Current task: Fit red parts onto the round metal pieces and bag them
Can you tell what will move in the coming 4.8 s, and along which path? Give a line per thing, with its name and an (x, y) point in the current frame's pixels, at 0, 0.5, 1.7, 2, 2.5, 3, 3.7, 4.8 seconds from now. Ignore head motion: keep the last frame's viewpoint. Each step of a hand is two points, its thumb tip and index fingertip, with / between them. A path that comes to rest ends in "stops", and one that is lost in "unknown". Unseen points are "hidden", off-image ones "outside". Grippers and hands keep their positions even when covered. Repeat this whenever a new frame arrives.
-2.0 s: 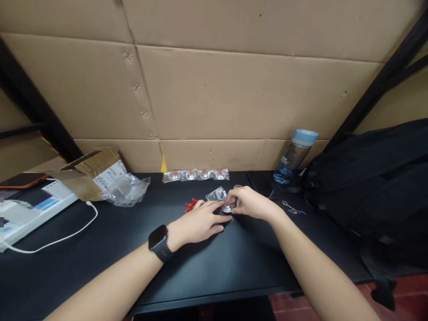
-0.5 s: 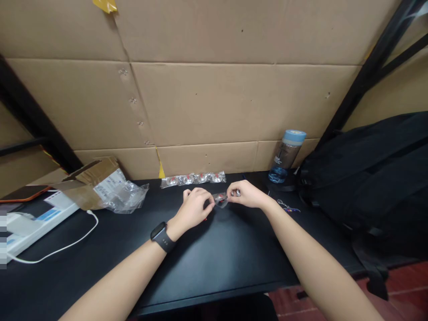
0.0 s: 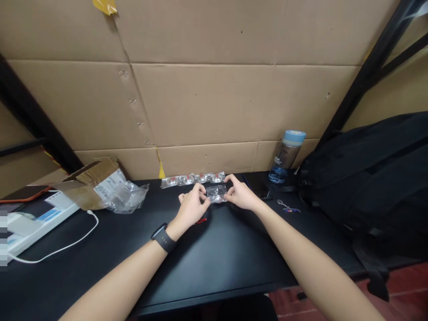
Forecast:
small clear plastic bag: (216, 193) (215, 198) (172, 178) (174, 184) stops
pair of metal discs with red loops: (216, 197) (217, 198) (173, 179) hidden hidden hidden hidden hidden
round metal disc: hidden hidden hidden (233, 191) (235, 192) (235, 189) (212, 190) (209, 192)
red cord loop: hidden hidden hidden hidden (192, 206) (190, 202) (207, 193) (204, 192)
left hand: (207, 199)/(207, 195) (211, 200)/(210, 203) (175, 179)/(170, 173) (178, 182)/(174, 179) (192, 204)/(193, 204) (187, 198)/(189, 199) (206, 193)/(206, 192) (207, 194)/(207, 195)
right hand: (226, 197)/(223, 184) (224, 206)/(216, 199) (222, 191)/(221, 183) (230, 194)/(227, 186) (235, 196)/(231, 190) (234, 194)/(231, 188) (210, 199)/(211, 184) (208, 205)/(209, 188)

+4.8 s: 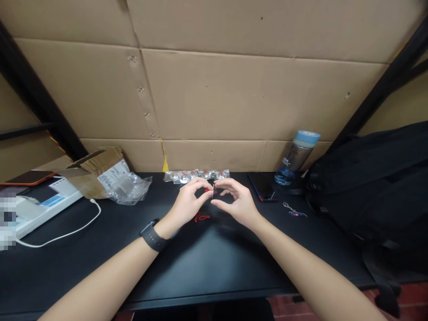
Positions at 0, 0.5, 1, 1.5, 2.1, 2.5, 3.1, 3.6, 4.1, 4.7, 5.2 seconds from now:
round metal disc: (214, 189) (212, 193) (213, 202) (226, 208) (218, 208) (222, 207) stops
red cord loop: (209, 189) (213, 191) (219, 201) (230, 208) (223, 204) (225, 202) (225, 202) (225, 202) hidden hidden hidden
round metal disc: hidden hidden hidden hidden hidden hidden (241, 192) (242, 191) (212, 190) stops
red cord loop: hidden hidden hidden hidden hidden (192, 199) (197, 198) (203, 193) (211, 189) stops
left hand: (212, 192)/(212, 192) (210, 191)/(212, 191) (206, 188)/(209, 183) (201, 196)/(202, 198) (223, 212)/(224, 207) (192, 190)/(193, 192) (194, 195)/(192, 200) (202, 192)/(201, 196) (209, 189)/(210, 193) stops
right hand: (213, 202)/(215, 185) (215, 202)/(219, 192) (221, 201)/(221, 203) (231, 203)/(233, 207) (226, 200)/(227, 204) (227, 202)/(229, 205) (242, 197)/(236, 191) (246, 195)/(239, 187) (214, 199)/(213, 187) stops

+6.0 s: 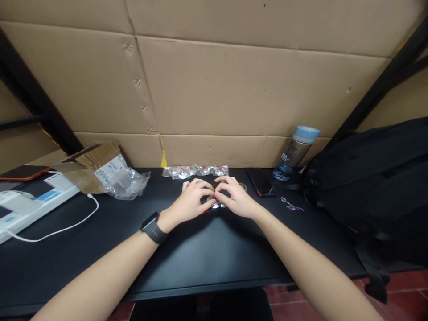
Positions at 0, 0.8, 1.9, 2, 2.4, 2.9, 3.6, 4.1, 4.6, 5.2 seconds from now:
round metal disc: (218, 204) (211, 190) (212, 189) (210, 189) (208, 188) (217, 181) (237, 188) (232, 200) (223, 202) (221, 198)
red cord loop: hidden (208, 190) (211, 188) (210, 188) (210, 188) (214, 182) (238, 186) (232, 198) hidden hidden
round metal disc: (216, 196) (220, 188) (215, 189) (214, 189) (212, 188) (220, 181) (239, 188) (233, 201) (225, 202) (222, 198)
red cord loop: (215, 194) (223, 188) (218, 188) (216, 188) hidden hidden (244, 188) hidden hidden hidden
small clear plastic bag: hidden hidden hidden hidden hidden (141, 181) (215, 193) stops
left hand: (216, 200)/(216, 201) (207, 190)/(209, 192) (211, 188)/(211, 189) (210, 188)/(210, 189) (205, 183)/(203, 178) (138, 183)/(139, 181) (216, 212)/(219, 207) (221, 221)/(228, 212) (219, 223)/(227, 213) (217, 223)/(228, 211)
right hand: (216, 195)/(216, 197) (224, 187)/(223, 190) (216, 188)/(216, 176) (216, 188)/(213, 180) (213, 192)/(212, 182) (220, 186)/(219, 175) (237, 196)/(232, 188) (234, 207)/(232, 202) (228, 205)/(225, 201) (222, 199)/(226, 193)

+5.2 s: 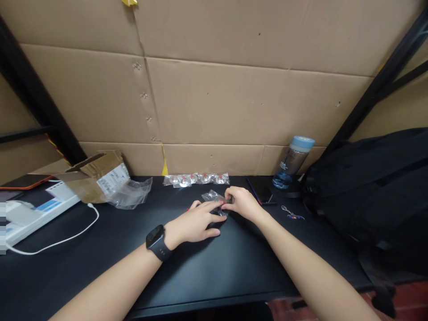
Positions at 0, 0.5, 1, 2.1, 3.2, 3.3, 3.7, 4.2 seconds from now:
round metal disc: (223, 207) (216, 202) (215, 204) (214, 198) (214, 200) (214, 200) hidden hidden
round metal disc: (223, 207) (217, 202) (216, 204) (214, 198) (215, 200) (214, 200) hidden hidden
small clear plastic bag: (215, 201) (215, 200) (213, 206) (214, 204) (215, 199) (215, 199) (213, 198) (206, 188)
left hand: (219, 233)/(229, 220) (211, 224)/(222, 218) (211, 229)/(220, 228) (201, 214)/(211, 205) (205, 200)/(212, 200) (206, 201)/(212, 200) (207, 202)/(209, 199) (199, 188)/(199, 186)
right hand: (223, 208)/(227, 201) (220, 202)/(222, 194) (218, 203)/(216, 199) (220, 203)/(220, 204) (222, 200)/(216, 199) (221, 205)/(216, 201) (217, 199)/(213, 198) (225, 192)/(220, 182)

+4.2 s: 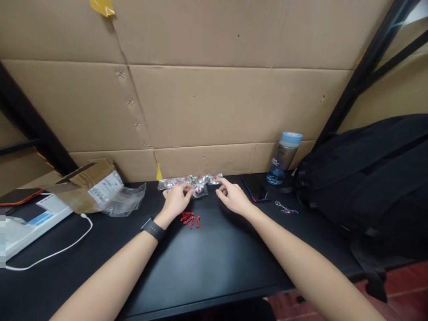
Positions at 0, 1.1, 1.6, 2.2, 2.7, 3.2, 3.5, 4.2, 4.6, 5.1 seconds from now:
small clear plastic bag: (199, 190) (191, 187) stops
round metal disc: hidden (231, 196) (219, 193) (201, 197) (204, 196) (200, 197) (202, 199) (211, 204) stops
red cord loop: (198, 222) (204, 222) (206, 199) (204, 196) (206, 196) (206, 198) (208, 199) (212, 202) stops
left hand: (193, 190)/(194, 188) (202, 220)/(203, 224) (204, 202)/(207, 198) (203, 197)/(204, 197) (203, 197)/(205, 198) (201, 197)/(203, 199) (204, 199)/(205, 201) (195, 212)/(218, 208) (188, 210)/(189, 210) (195, 204)/(194, 206)
right hand: (218, 192)/(214, 183) (234, 202)/(227, 196) (221, 201)/(216, 191) (206, 207)/(205, 189) (206, 207)/(211, 192) (206, 207)/(210, 194) (209, 198)/(209, 201) (215, 199)/(216, 202) (223, 207)/(220, 196) (232, 206)/(226, 200)

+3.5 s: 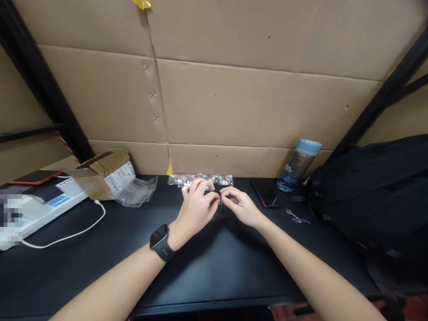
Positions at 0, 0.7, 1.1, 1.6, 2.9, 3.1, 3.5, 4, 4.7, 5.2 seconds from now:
round metal disc: hidden hidden (236, 205) (239, 203) (225, 196) (226, 196) (223, 199) (221, 197) (222, 201) (224, 214)
red cord loop: hidden hidden hidden (202, 201) (221, 198) (222, 197) (222, 199) (220, 197) (222, 201) (223, 214)
left hand: (217, 199)/(217, 201) (205, 211)/(229, 209) (198, 208)/(199, 208) (206, 202)/(205, 205) (220, 200)/(218, 198) (222, 200)/(223, 198) (220, 197)/(221, 197) (217, 195)/(218, 196) (219, 199)/(219, 200) (223, 220)/(223, 218)
right hand: (223, 198)/(222, 202) (226, 200)/(227, 203) (233, 208)/(230, 198) (241, 209)/(236, 202) (228, 208)/(230, 187) (228, 207)/(230, 187) (225, 210)/(227, 189) (222, 209)/(225, 197) (224, 204)/(225, 207) (224, 212)/(227, 214)

